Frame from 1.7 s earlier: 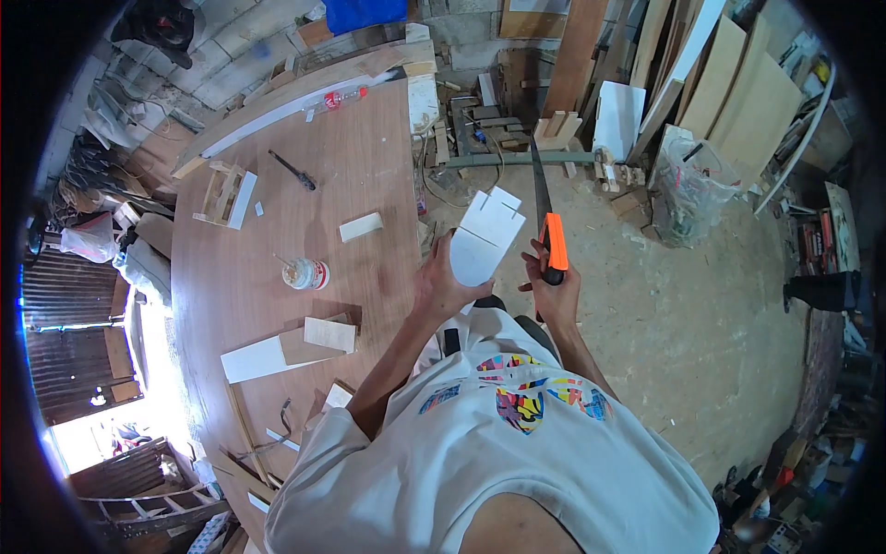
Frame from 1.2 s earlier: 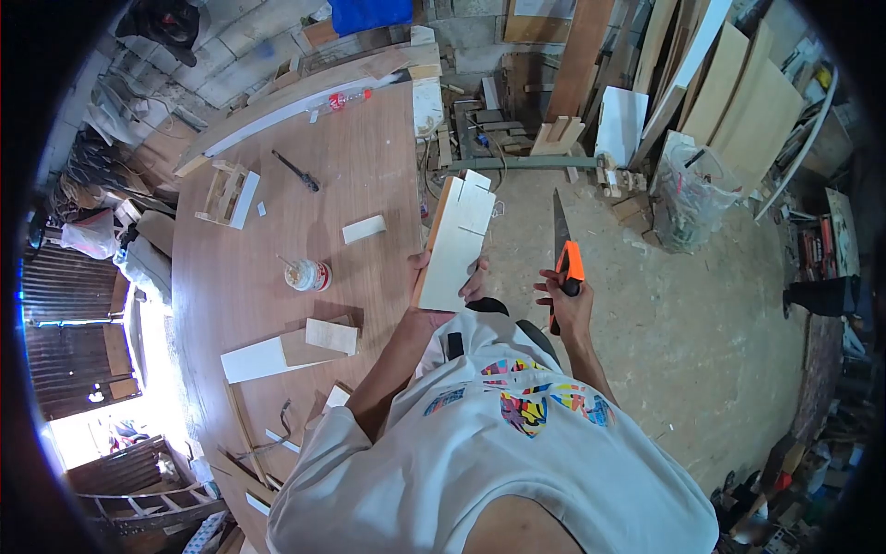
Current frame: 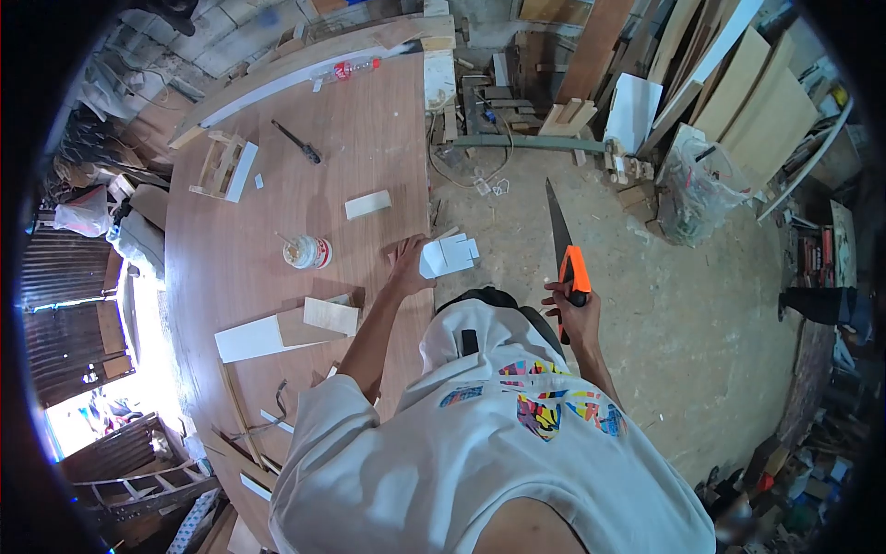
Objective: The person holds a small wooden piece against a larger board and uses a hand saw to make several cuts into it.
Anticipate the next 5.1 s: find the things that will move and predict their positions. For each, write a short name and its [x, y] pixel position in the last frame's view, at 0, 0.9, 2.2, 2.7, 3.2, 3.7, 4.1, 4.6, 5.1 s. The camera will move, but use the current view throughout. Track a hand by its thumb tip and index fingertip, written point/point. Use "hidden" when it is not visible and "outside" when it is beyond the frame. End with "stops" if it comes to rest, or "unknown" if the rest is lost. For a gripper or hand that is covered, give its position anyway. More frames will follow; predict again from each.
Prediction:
hand saw with orange and black handle: [570, 256] [452, 292] [441, 289] [439, 290] [440, 287] [440, 304] [441, 298] [443, 274] [443, 282]
left hand: [433, 284]/[431, 241] [426, 248]/[419, 245] stops
right hand: [556, 291]/[559, 291] [449, 344]/[454, 337] [430, 339]/[435, 328] [429, 339]/[433, 330] [433, 337]/[437, 329] [430, 364]/[434, 355] [432, 348]/[436, 341] [436, 321]/[441, 317] [434, 332]/[438, 330]

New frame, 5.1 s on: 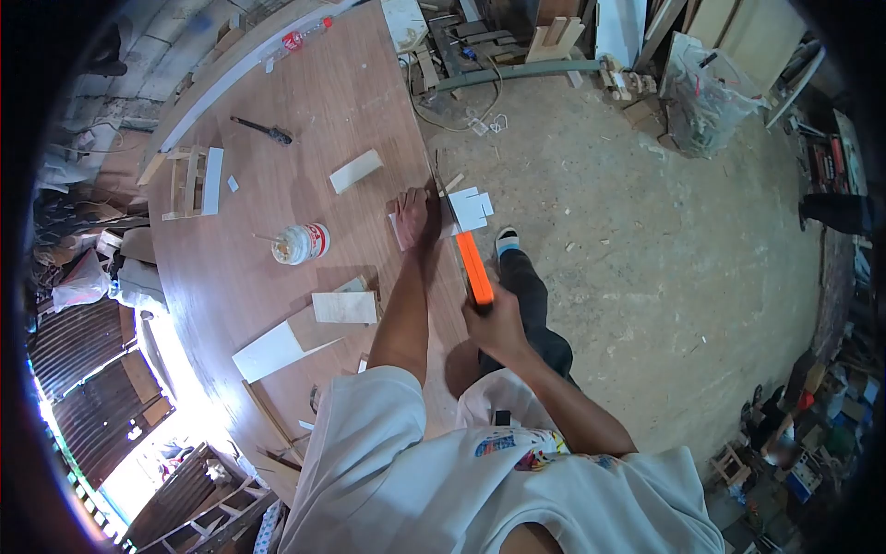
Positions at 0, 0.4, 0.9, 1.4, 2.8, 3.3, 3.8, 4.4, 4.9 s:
hand saw with orange and black handle: [465, 241] [464, 247] [474, 263] [456, 228] [477, 283] [462, 236] [468, 252] [469, 240] [460, 230]
right hand: [467, 304]/[472, 300] [466, 316]/[471, 310] [475, 326]/[482, 322] [461, 286]/[468, 283] [483, 351]/[485, 345] [470, 301]/[472, 297] [470, 323]/[475, 320] [474, 304]/[479, 300] [465, 294]/[471, 290]

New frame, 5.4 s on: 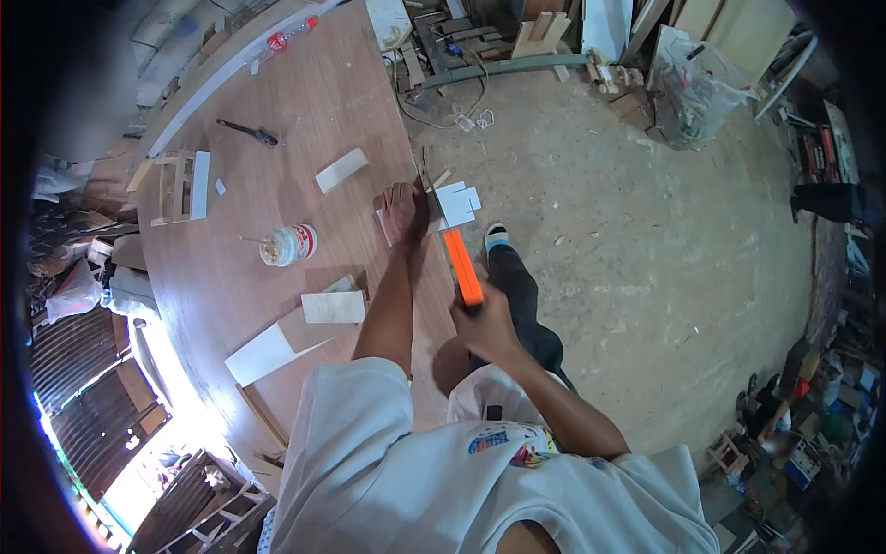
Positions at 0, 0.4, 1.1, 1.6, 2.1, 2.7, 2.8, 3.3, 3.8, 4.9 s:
hand saw with orange and black handle: [453, 237] [462, 253] [443, 217] [457, 259] [464, 259] [446, 223] [468, 272] [471, 260] [464, 249] [445, 210]
right hand: [456, 309]/[462, 305] [465, 321]/[474, 320] [453, 286]/[456, 276] [462, 331]/[465, 322] [468, 324]/[471, 320] [450, 283]/[455, 277] [472, 348]/[479, 341] [472, 323]/[476, 318] [472, 313]/[471, 304] [449, 264]/[451, 254]

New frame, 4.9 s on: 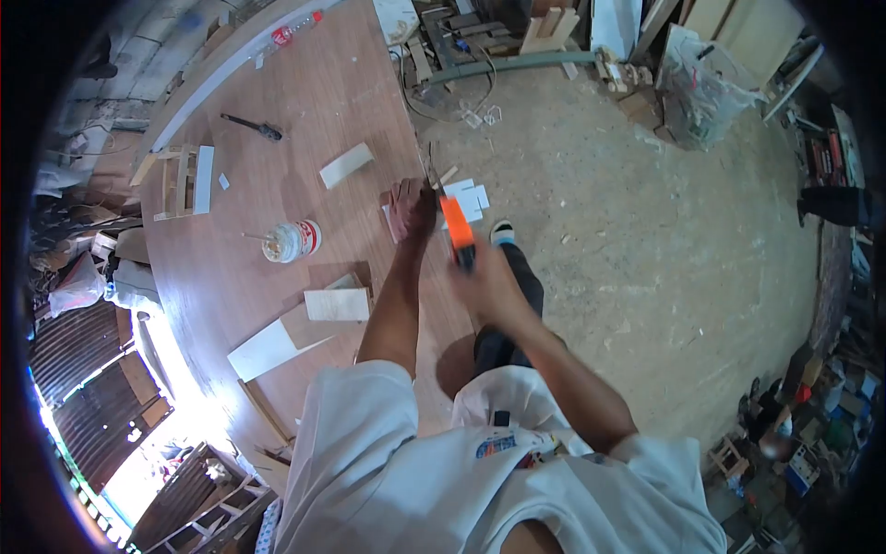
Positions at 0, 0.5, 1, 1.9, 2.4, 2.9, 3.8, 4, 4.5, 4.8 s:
hand saw with orange and black handle: [451, 208] [470, 227] [455, 184] [457, 204] [458, 212] [474, 236] [478, 239] [450, 196] [461, 212] [452, 196]
white notched wooden board: [436, 209] [446, 224] [443, 214] stops
right hand: [455, 264]/[456, 253] [463, 278]/[465, 270] [432, 154]/[440, 161] [464, 263]/[465, 244] [468, 276]/[467, 263] [479, 312]/[481, 286] [479, 299]/[479, 282] [458, 249]/[459, 239] [467, 273]/[467, 262] [460, 252]/[461, 239]

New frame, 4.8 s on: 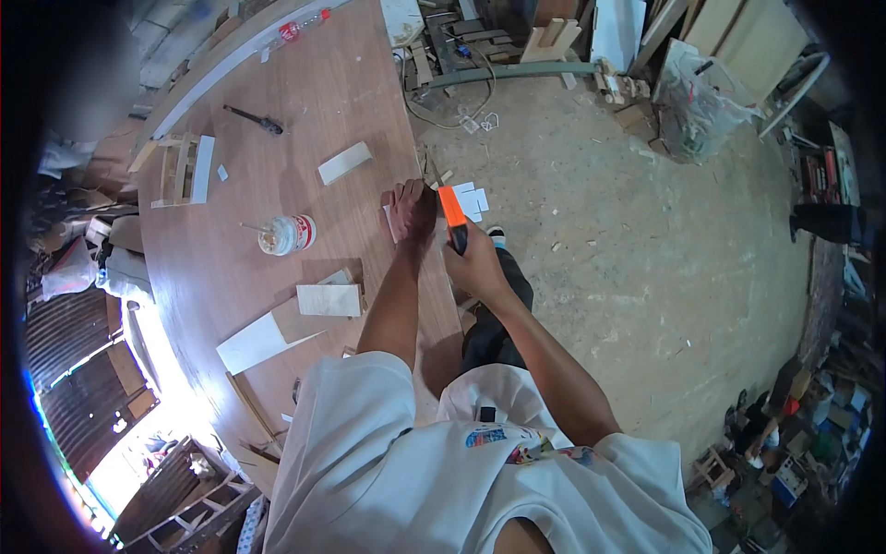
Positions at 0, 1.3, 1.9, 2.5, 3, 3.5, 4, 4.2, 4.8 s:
hand saw with orange and black handle: [447, 197] [442, 188] [460, 235] [465, 211] [447, 170] [456, 185] [452, 195] [469, 235] [444, 184]
right hand: [453, 251]/[454, 239] [444, 231]/[446, 221] [466, 302]/[463, 287] [463, 255]/[467, 253] [443, 192]/[443, 189] [453, 223]/[458, 219] [454, 252]/[455, 241] [466, 294]/[466, 277] [445, 228]/[448, 216]

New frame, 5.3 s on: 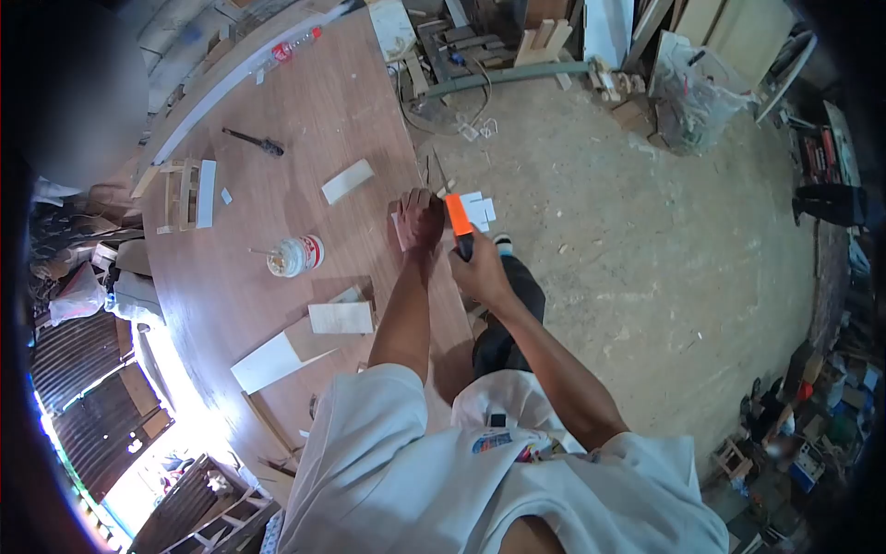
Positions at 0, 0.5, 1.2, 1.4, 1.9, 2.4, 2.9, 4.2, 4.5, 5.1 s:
hand saw with orange and black handle: [454, 204] [462, 224] [459, 212] [460, 224] [465, 215] [458, 201] [477, 221] [429, 196] [457, 241] [448, 222]
left hand: [433, 201]/[429, 199] [433, 199]/[428, 199] [432, 197]/[429, 197] [429, 185]/[426, 185] [437, 205]/[435, 206] [444, 203]/[435, 203] [446, 198]/[435, 199] [437, 239]/[421, 191] [444, 241]/[426, 191] [437, 245]/[431, 192]
right hand: [457, 264]/[456, 249] [466, 275]/[468, 264] [465, 267]/[467, 255] [465, 278]/[465, 262] [459, 264]/[463, 254] [439, 174]/[441, 174] [480, 264]/[483, 258] [423, 223]/[426, 220] [463, 307]/[465, 291] [451, 277]/[453, 259]

